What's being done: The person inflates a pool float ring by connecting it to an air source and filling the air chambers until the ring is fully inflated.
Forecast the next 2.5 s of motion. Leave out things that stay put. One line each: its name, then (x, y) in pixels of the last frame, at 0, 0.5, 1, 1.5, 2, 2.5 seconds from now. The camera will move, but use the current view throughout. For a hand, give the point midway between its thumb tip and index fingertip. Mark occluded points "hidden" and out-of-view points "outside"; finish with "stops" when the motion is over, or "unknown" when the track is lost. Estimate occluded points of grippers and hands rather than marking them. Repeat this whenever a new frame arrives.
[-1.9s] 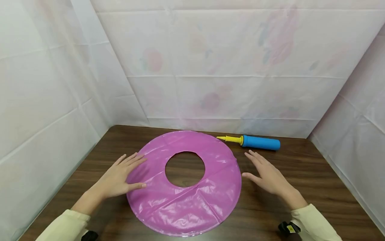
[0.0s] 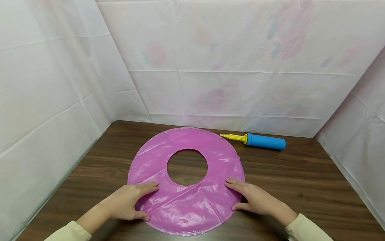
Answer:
pink inflatable swim ring: (187, 177) (187, 178) (187, 178) (187, 178) (187, 174) (187, 169)
left hand: (149, 203) (149, 205) (149, 206) (149, 210) (145, 199) (144, 187)
right hand: (223, 197) (223, 196) (223, 198) (223, 197) (226, 193) (229, 187)

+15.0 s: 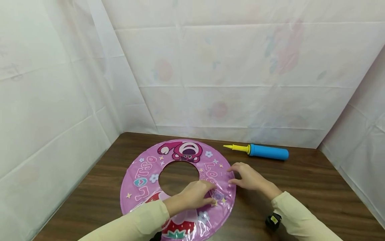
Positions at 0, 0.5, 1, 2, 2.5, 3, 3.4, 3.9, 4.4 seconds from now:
blue and yellow hand pump: (260, 151) (260, 151) (260, 151) (260, 151) (262, 154) (262, 156) (263, 158) stops
right hand: (223, 178) (224, 174) (225, 163) (229, 148) (230, 151) (229, 154) (230, 156) (229, 159) (228, 160)

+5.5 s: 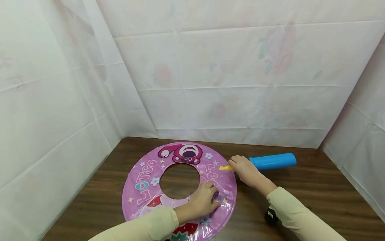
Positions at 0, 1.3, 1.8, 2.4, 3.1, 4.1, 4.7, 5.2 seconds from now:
blue and yellow hand pump: (261, 163) (264, 174) (263, 173) (262, 173) (268, 176) (273, 182) stops
left hand: (214, 201) (214, 202) (214, 202) (213, 202) (211, 199) (212, 192) stops
right hand: (225, 169) (227, 184) (226, 186) (226, 188) (228, 189) (228, 190) (227, 187) (228, 186)

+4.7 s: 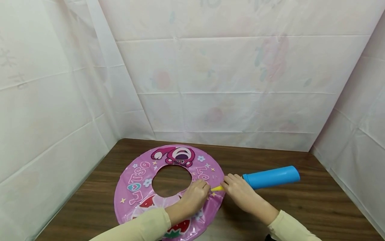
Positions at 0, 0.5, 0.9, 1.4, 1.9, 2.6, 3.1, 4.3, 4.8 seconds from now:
blue and yellow hand pump: (259, 180) (259, 182) (260, 184) (260, 185) (261, 188) (258, 189) (258, 192) (262, 193) (262, 193)
left hand: (205, 193) (205, 191) (205, 191) (205, 191) (205, 192) (204, 192) (203, 189) (212, 191) (214, 190)
right hand: (218, 188) (219, 187) (219, 187) (218, 189) (219, 190) (218, 189) (216, 189) (218, 191) (246, 193)

